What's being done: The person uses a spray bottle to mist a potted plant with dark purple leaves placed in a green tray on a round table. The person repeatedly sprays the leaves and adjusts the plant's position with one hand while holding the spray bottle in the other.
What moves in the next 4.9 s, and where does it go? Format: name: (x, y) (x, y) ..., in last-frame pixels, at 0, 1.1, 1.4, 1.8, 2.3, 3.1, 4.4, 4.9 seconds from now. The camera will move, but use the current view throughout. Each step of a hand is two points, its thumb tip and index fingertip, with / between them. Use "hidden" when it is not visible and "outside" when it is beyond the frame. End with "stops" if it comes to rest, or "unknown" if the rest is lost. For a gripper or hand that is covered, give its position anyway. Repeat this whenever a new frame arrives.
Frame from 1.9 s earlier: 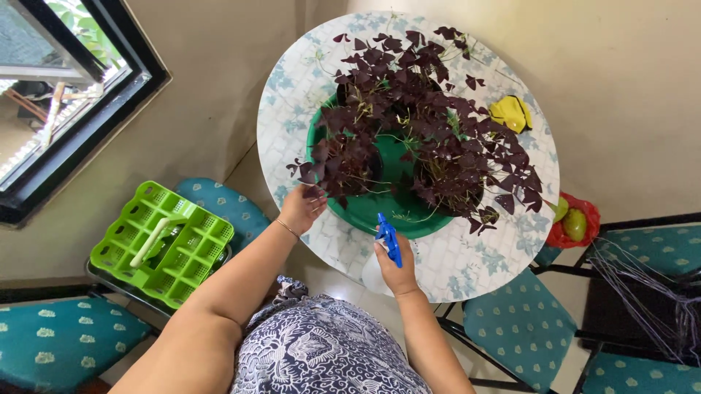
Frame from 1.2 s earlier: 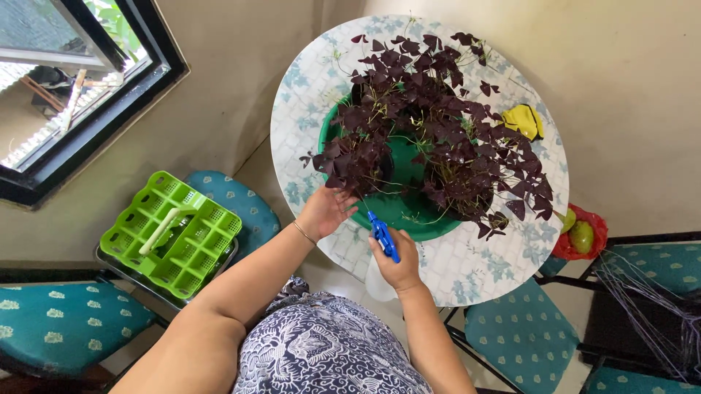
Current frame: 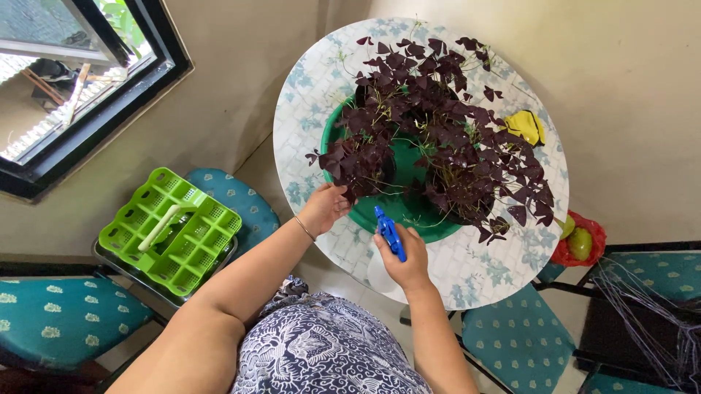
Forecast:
left hand: (345, 184)/(343, 183) (345, 181)/(341, 175) (342, 184)/(339, 178) (343, 187)/(342, 179) (326, 171)/(321, 160) (350, 174)/(344, 156) (286, 157)/(279, 150) (320, 158)/(334, 156)
right hand: (371, 238)/(383, 240) (365, 240)/(384, 248) (369, 237)/(386, 242) (373, 239)/(389, 246) (377, 242)/(379, 224) (373, 235)/(390, 243) (368, 245)/(378, 241) (360, 242)/(371, 240)

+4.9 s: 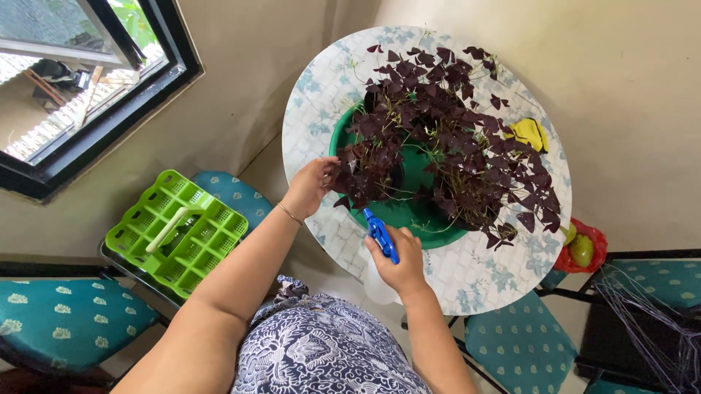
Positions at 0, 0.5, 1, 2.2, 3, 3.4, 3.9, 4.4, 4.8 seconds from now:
spray bottle with blue nozzle: (381, 252) (382, 247) (385, 246) (402, 253) (409, 254) (465, 267) (499, 260) (510, 249) (515, 252)
small potted purple-leaved plant: (369, 170) (369, 170) (369, 170) (370, 166) (368, 159) (371, 159) (397, 173) stops
left hand: (324, 160)/(338, 158) (328, 156)/(344, 154) (326, 153)/(341, 150) (340, 215)/(339, 203) (342, 181)/(344, 189) (346, 204)/(344, 200) (359, 229)/(362, 223) (419, 236)/(412, 206) (450, 220)/(430, 200)
right hand: (364, 242)/(375, 240) (365, 237)/(382, 242) (370, 235)/(387, 241) (399, 243)/(403, 231) (409, 246)/(412, 234) (466, 249)/(469, 251) (498, 246)/(505, 245) (506, 236)/(521, 236) (511, 238)/(521, 237)

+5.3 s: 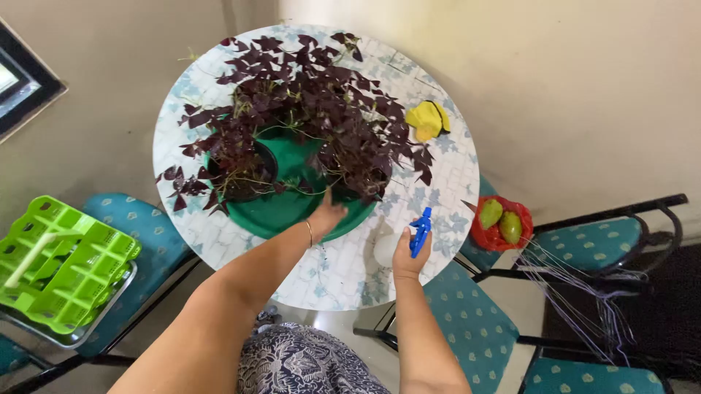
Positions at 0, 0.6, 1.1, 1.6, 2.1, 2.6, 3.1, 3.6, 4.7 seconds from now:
spray bottle with blue nozzle: (411, 239) (412, 245) (361, 261) (348, 261) stops
small potted purple-leaved plant: (241, 166) (241, 166) (241, 166) (241, 166) (241, 166) (241, 166) (279, 194) (287, 190) (287, 190)
left hand: (346, 210)/(328, 189) (253, 237)/(255, 218) (251, 226)/(247, 217) (276, 233)/(270, 228) (288, 241)/(285, 233) (240, 193)/(239, 177) (286, 210)/(281, 196) (256, 157)/(267, 156) (221, 146)/(247, 152)
right hand: (403, 224)/(410, 228) (409, 231)/(418, 230) (361, 240)/(366, 247) (343, 243)/(348, 251) (340, 245)/(345, 253) (343, 247)/(347, 254) (343, 247)/(348, 254) (341, 249)/(346, 255) (342, 252)/(349, 250)

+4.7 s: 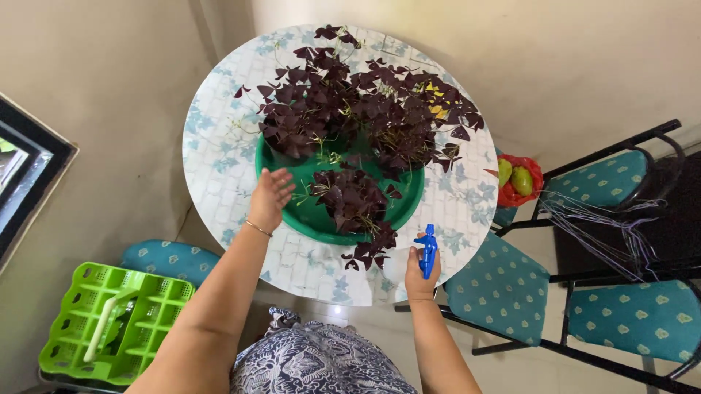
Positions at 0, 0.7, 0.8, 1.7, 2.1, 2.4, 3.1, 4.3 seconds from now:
spray bottle with blue nozzle: (418, 256) (418, 271) (417, 275) (394, 288) (401, 282) (409, 284) (398, 285) (403, 280)
left hand: (264, 168)/(286, 168) (341, 232)/(352, 231) (349, 232)/(359, 231) (342, 209)/(363, 217) (337, 202)/(360, 208) (337, 201)/(359, 204) (307, 215)/(316, 212) (330, 212)/(330, 200)
right hand: (408, 244)/(416, 241) (409, 253)/(415, 255) (404, 258)/(412, 260) (374, 277)/(388, 278) (385, 270)/(396, 271) (392, 269)/(404, 277) (381, 274)/(389, 268) (384, 269)/(396, 272)

